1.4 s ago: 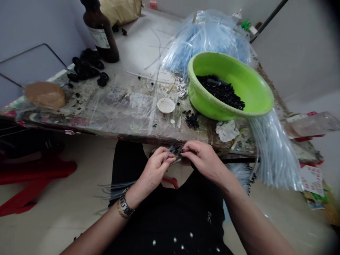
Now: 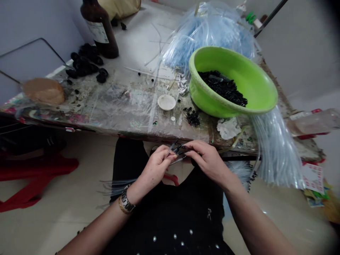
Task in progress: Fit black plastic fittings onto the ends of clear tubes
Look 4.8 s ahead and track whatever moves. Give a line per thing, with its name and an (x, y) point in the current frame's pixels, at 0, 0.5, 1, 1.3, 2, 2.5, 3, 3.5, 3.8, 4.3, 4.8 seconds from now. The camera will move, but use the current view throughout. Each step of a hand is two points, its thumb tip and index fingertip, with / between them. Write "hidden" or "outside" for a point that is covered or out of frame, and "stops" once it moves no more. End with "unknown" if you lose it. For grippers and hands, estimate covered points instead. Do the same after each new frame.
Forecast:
small bunch of clear tubes: (161, 166) (162, 168) (162, 166) (162, 166) (162, 166) (160, 167) (159, 166) (158, 165) (157, 163) (154, 163) (153, 162)
small black plastic fitting: hidden hidden hidden hidden hidden hidden hidden (197, 128) (190, 116) (172, 99) (170, 98)
left hand: (174, 156)/(175, 164) (176, 159)/(177, 167) (178, 158)/(179, 164) (179, 158)/(181, 163) (175, 161)/(176, 163) (175, 157)/(172, 164) (173, 155)/(173, 161) (172, 154)/(171, 160) (171, 153)/(170, 159) (169, 152)/(168, 158) (168, 152)/(167, 158)
right hand: (186, 152)/(182, 151) (184, 157)/(184, 164) (187, 154)/(181, 154) (182, 155)/(176, 151) (183, 153)/(181, 157) (202, 126)/(199, 126) (198, 124)/(196, 126) (199, 129)/(197, 131) (191, 118)/(190, 119) (174, 99)/(171, 102) (173, 99)/(169, 101)

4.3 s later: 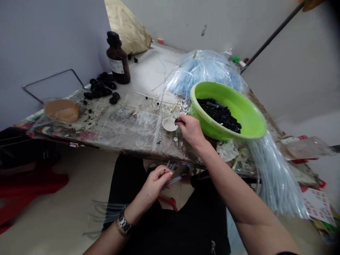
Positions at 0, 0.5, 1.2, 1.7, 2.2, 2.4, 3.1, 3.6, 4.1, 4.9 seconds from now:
small bunch of clear tubes: (158, 184) (157, 183) (157, 183) (157, 184) (159, 183) (161, 184) (163, 185) (165, 186) (165, 186) (166, 189)
small black plastic fitting: (176, 122) (175, 121) (173, 122) (175, 119) (182, 158) (184, 160) (184, 164) (186, 169) (185, 171) (186, 175)
left hand: (173, 173)/(172, 179) (172, 173)/(171, 179) (172, 173)/(170, 179) (171, 172)/(170, 178) (172, 173)/(172, 179) (173, 174)/(174, 181) (177, 177)/(178, 183) (179, 178)/(182, 182) (179, 178)/(181, 183) (180, 180)/(182, 188)
right hand: (178, 122)/(176, 125) (177, 122)/(174, 123) (174, 123)/(172, 126) (178, 121)/(176, 124) (183, 159)/(184, 162) (185, 162)/(186, 165) (185, 167)/(186, 170) (188, 171)/(192, 175) (189, 172)/(189, 178) (188, 177)/(192, 181)

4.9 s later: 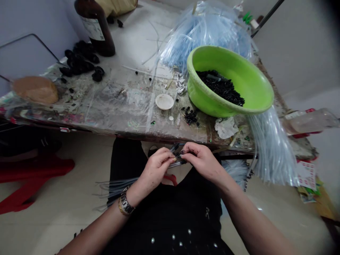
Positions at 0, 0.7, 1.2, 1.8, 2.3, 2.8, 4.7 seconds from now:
small bunch of clear tubes: (160, 167) (161, 166) (161, 167) (162, 168) (152, 170) (152, 171) (267, 129)
left hand: (174, 158)/(176, 165) (174, 158)/(175, 165) (175, 158)/(175, 167) (178, 159)/(177, 167) (164, 150)/(164, 144) (165, 149)/(163, 133) (197, 187)/(189, 180)
right hand: (182, 155)/(186, 159) (182, 154)/(181, 154) (181, 156)/(181, 159) (182, 157)/(182, 162) (175, 171)/(171, 158) (138, 191)/(141, 172) (250, 107)/(253, 107)

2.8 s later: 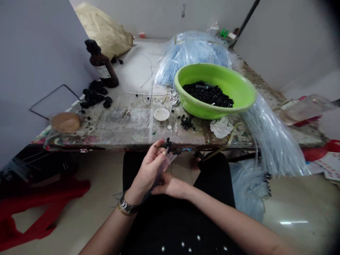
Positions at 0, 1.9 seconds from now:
small bunch of clear tubes: (158, 174) (264, 122)
left hand: (166, 153)/(163, 140) (201, 186)/(195, 182)
right hand: (149, 195)/(149, 178) (242, 105)/(245, 105)

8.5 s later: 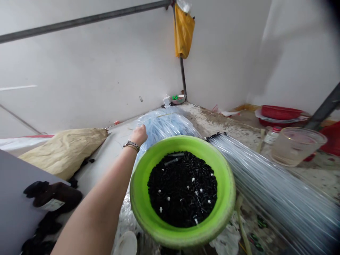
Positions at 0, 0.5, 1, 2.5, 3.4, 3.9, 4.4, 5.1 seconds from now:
small dark snips: hidden hidden (241, 183) (163, 121) hidden hidden hidden hidden
tan tie strap: (162, 115) (162, 115) (162, 115) (162, 115) (156, 130) stops
left hand: (143, 134)/(144, 131) (151, 136)/(146, 131) (153, 139)/(147, 133) (159, 132)/(161, 123) (142, 130)/(146, 131) (141, 134)/(144, 134) (145, 135)/(146, 134) (144, 139)/(147, 137)

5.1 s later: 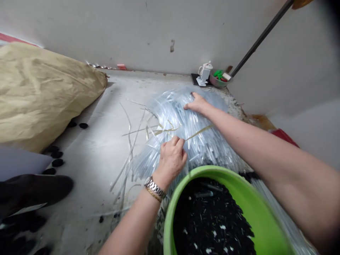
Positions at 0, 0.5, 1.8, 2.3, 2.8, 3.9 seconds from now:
thick bunch of clear tubes: (175, 108) (163, 96) (156, 122) outside (76, 230) (91, 242)
tan tie strap: (192, 136) (194, 134) (194, 129) stops
left hand: (181, 150)/(185, 147) (182, 139)/(174, 126) (147, 108)/(148, 109) outside (83, 204)/(86, 193) (102, 204)/(99, 188)
right hand: (184, 108)/(190, 95) (176, 107)/(173, 82) (158, 98)/(162, 113) unknown

